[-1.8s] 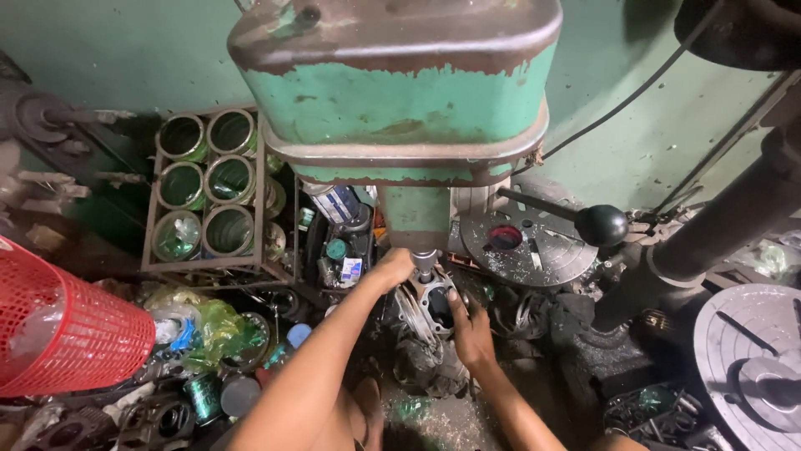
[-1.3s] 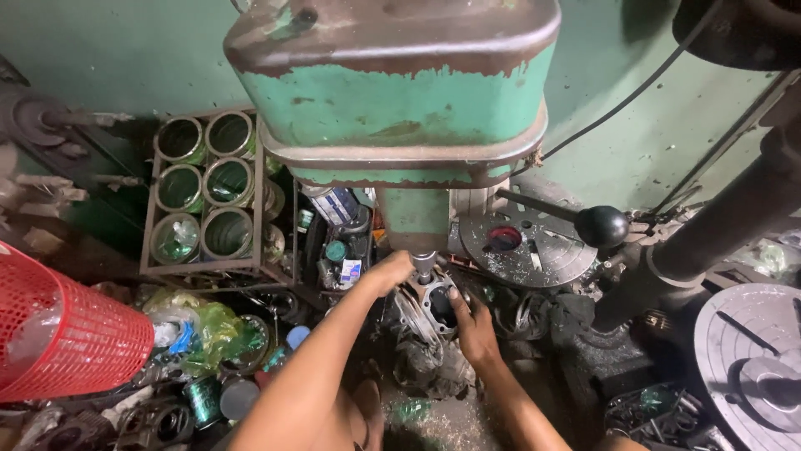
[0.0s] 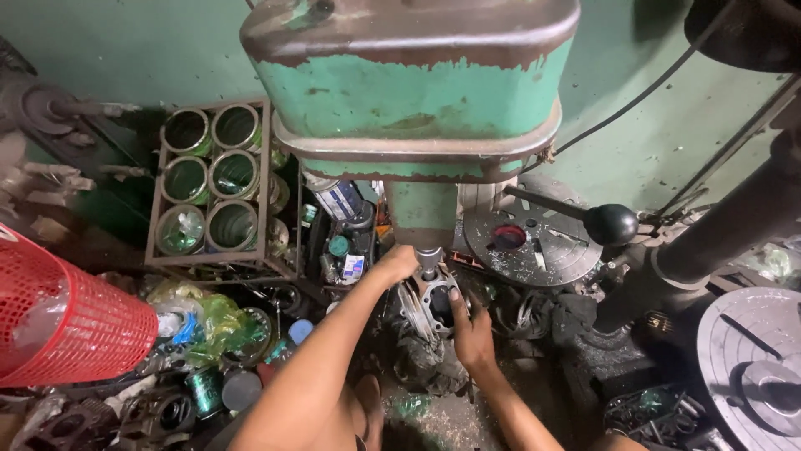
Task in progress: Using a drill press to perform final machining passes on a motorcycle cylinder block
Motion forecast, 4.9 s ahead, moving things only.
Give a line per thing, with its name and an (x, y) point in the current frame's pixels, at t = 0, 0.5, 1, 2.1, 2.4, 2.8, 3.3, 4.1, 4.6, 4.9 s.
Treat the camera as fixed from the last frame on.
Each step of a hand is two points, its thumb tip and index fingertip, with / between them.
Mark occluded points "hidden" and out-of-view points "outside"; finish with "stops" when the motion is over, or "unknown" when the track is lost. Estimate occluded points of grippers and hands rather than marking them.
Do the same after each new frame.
left hand: (435, 243)/(427, 250) (435, 243)/(430, 247) (431, 248)/(430, 251) (440, 244)/(429, 251) (439, 249)/(436, 249) (440, 251)/(431, 259) (436, 248)/(435, 247) (445, 247)/(435, 259) (443, 248)/(433, 258) (446, 249)/(439, 260)

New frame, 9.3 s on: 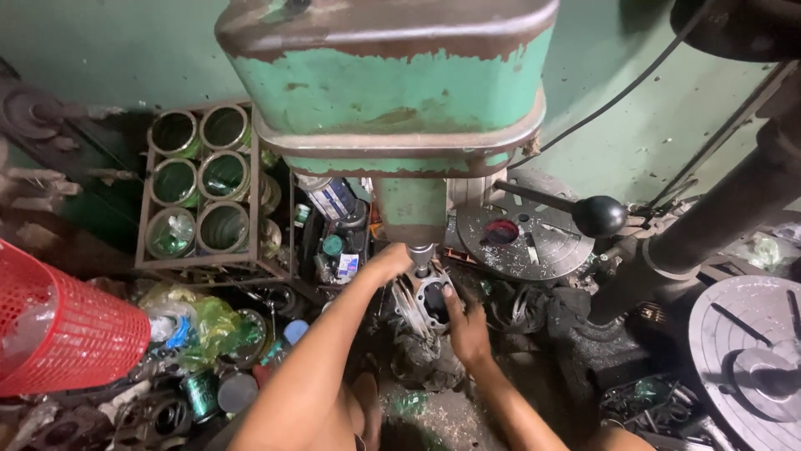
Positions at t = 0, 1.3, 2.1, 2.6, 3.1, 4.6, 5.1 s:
left hand: (433, 244)/(422, 248) (423, 254)/(418, 256) (421, 249)/(419, 249) (419, 248)/(417, 250) (418, 257)/(415, 257) (432, 246)/(425, 252) (434, 246)/(423, 253)

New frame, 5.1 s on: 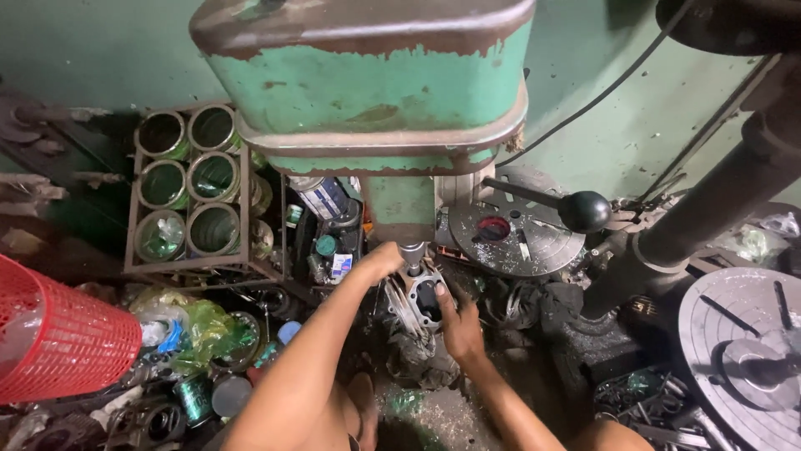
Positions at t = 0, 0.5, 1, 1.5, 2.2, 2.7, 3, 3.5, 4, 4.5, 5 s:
left hand: (426, 245)/(415, 251) (421, 246)/(413, 253) (418, 244)/(415, 249) (417, 244)/(412, 253) (416, 250)/(410, 257) (411, 255)/(407, 258) (414, 251)/(410, 255) (416, 254)/(413, 260) (417, 248)/(415, 256) (413, 254)/(412, 258) (418, 249)/(417, 254)

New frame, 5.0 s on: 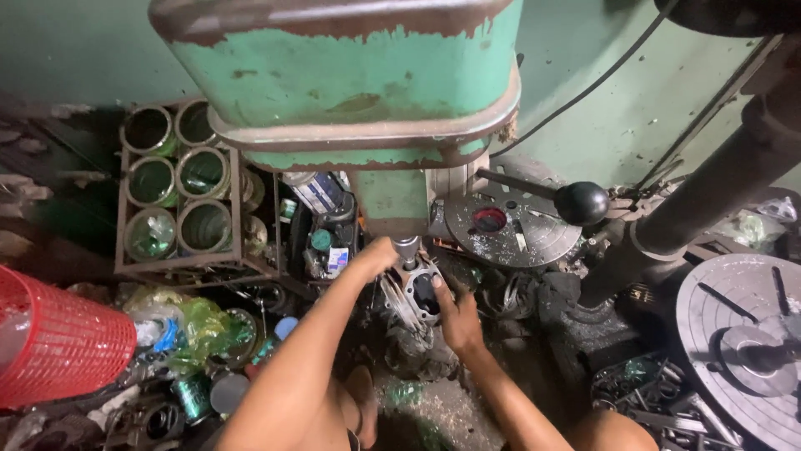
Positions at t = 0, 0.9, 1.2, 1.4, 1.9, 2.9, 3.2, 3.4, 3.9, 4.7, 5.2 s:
finned metal motorcycle cylinder block: (417, 293) (417, 293) (417, 294) (417, 292) (418, 296) (418, 297) (416, 300) (415, 305) (408, 305) (412, 307) (405, 308)
long steel wrench: hidden hidden hidden hidden hidden hidden hidden hidden (672, 362) (499, 323) (440, 339)
left hand: (412, 242)/(412, 247) (412, 241)/(407, 244) (411, 241)/(407, 246) (414, 238)/(408, 245) (411, 241)/(408, 239) (352, 176)/(361, 191) (241, 46)/(277, 62) (259, 129)/(279, 113) (380, 269)/(404, 277) (371, 280)/(371, 293) (368, 284)/(377, 284)
right hand: (438, 277)/(437, 271) (438, 277)/(437, 272) (441, 280)/(439, 273) (441, 275)/(440, 270) (442, 280)/(442, 273) (437, 283)/(432, 277) (437, 292)/(443, 280) (435, 297)/(441, 282) (741, 281)/(723, 300) (528, 308)/(498, 316) (456, 343)/(425, 329)

